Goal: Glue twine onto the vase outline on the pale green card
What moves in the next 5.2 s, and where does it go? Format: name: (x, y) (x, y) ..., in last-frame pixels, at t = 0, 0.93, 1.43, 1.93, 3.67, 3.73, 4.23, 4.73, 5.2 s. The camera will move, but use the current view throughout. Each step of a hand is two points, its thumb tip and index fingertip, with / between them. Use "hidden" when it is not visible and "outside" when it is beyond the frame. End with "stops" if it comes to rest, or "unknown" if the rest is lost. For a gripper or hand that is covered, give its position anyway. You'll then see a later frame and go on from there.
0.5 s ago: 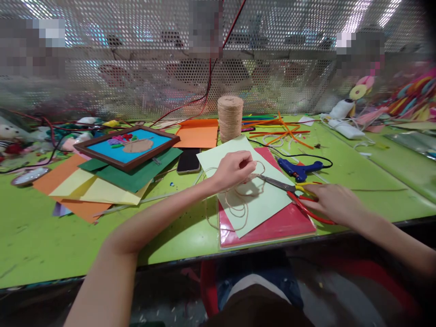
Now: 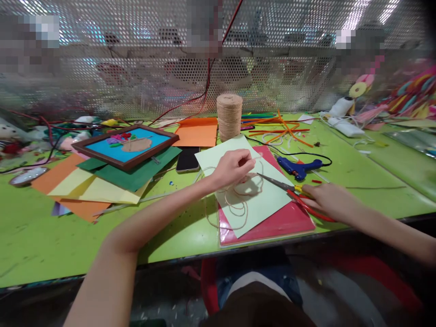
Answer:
red and yellow handled scissors: (292, 190) (292, 142) stops
blue hot glue gun: (298, 168) (298, 168) (295, 165) (275, 164) hidden (266, 167) (271, 166) (275, 164) (281, 161)
left hand: (253, 161)/(244, 169) (223, 170)/(218, 173) (221, 180)/(229, 181) (230, 181)/(227, 181) stops
right hand: (298, 197)/(306, 200) (299, 147)/(293, 148) (305, 166)/(293, 164) (270, 175)/(270, 171) unknown

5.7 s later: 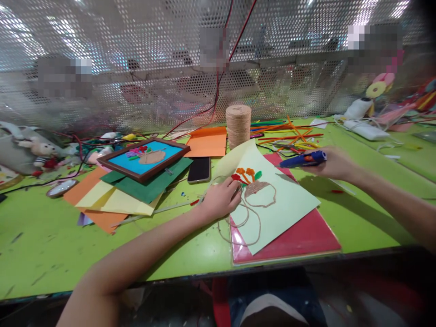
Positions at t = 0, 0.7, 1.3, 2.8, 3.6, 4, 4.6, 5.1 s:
blue hot glue gun: (305, 160) (301, 171) (311, 174) stops
loose length of jute twine: (242, 217) (239, 214) (246, 209) (264, 214) stops
left hand: (241, 192)/(238, 190) (226, 172)/(240, 173) (245, 192)/(244, 197) (241, 201)/(246, 196) (241, 201)/(246, 198) (243, 199)/(249, 196) (246, 199)/(251, 196) (251, 198)/(254, 194)
right hand: (302, 168)/(306, 166) (287, 169)/(283, 168) (249, 154)/(250, 153) (260, 187)/(262, 190) (259, 187)/(260, 188) (259, 187)/(261, 188) (259, 188)/(260, 189) (262, 186)/(262, 183)

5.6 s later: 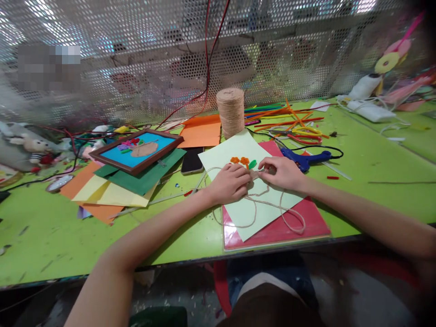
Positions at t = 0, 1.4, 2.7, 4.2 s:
red and yellow handled scissors: (301, 135) (301, 135) (315, 120) (302, 188)
left hand: (248, 184)/(251, 181) (259, 182)/(263, 176) (251, 180)/(254, 178) (253, 178)/(251, 178)
right hand: (260, 173)/(259, 170) (267, 168)/(266, 165) (307, 111)/(323, 120) (311, 197)/(317, 194)

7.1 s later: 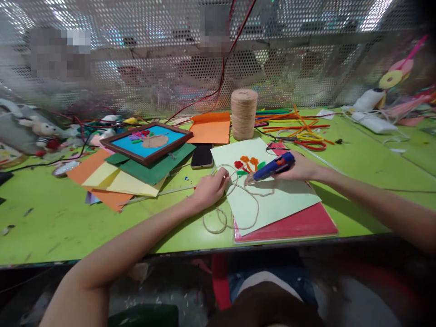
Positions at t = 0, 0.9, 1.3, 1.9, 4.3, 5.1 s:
red and yellow handled scissors: (305, 142) (305, 142) (305, 142) (305, 142) hidden (272, 127)
blue hot glue gun: (275, 167) (329, 127) (314, 131) (266, 147) (331, 188) (331, 188)
translucent white glue stick: (328, 163) (328, 163) (328, 163) (318, 158) (252, 114) (291, 111)
loose length of jute twine: (233, 202) (230, 203) (263, 222) stops
left hand: (228, 179)/(227, 179) (228, 175)/(224, 168) (282, 169)/(281, 159) (261, 165)/(251, 165) (241, 139)/(242, 138) (267, 149)/(260, 155)
right hand: (272, 176)/(274, 171) (305, 140)/(311, 135) (298, 135)/(281, 133) (327, 166)/(335, 163) unknown

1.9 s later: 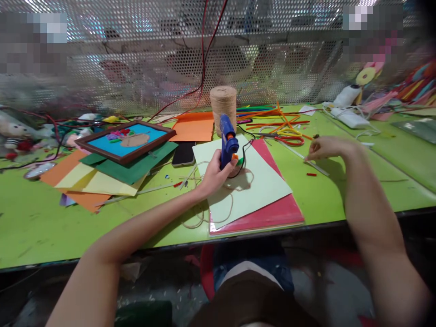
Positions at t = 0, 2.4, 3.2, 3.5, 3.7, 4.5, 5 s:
red and yellow handled scissors: (286, 137) hidden (250, 122) (241, 123) (243, 130) (273, 134) (258, 148)
blue hot glue gun: (229, 143) (278, 179) stops
translucent white glue stick: (294, 152) (212, 110) (233, 106) (214, 99) (209, 102) (238, 114) (245, 136)
left hand: (236, 160)/(228, 160) (217, 135)/(218, 134) (240, 144)/(233, 150) (229, 138)/(218, 147) (233, 141)/(219, 148) (232, 132)/(235, 147) (239, 136)/(239, 144)

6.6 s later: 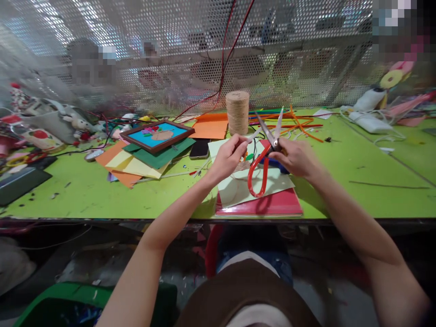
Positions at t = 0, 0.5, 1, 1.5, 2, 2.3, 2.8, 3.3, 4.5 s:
red and yellow handled scissors: (273, 144) (265, 151) (266, 149) (285, 133) (280, 137) (279, 138) (275, 144) (276, 143) (271, 147)
translucent white glue stick: (250, 137) (251, 136) (251, 136) (226, 130) (223, 130) (225, 134) (243, 142) (240, 143) (270, 111)
left hand: (251, 142)/(249, 147) (249, 141)/(247, 147) (249, 142)/(245, 149) (231, 123)/(227, 129) (238, 130)/(223, 128) (240, 134)/(224, 128) (249, 139)/(241, 142) (234, 124)/(258, 137) (248, 150)/(256, 131)
right hand: (264, 155)/(271, 154) (260, 158)/(268, 156) (261, 157)/(269, 156) (278, 141)/(284, 146) (272, 146)/(280, 150) (271, 147)/(279, 152) (267, 154)/(273, 154) (268, 153)/(276, 153) (263, 155)/(270, 154)

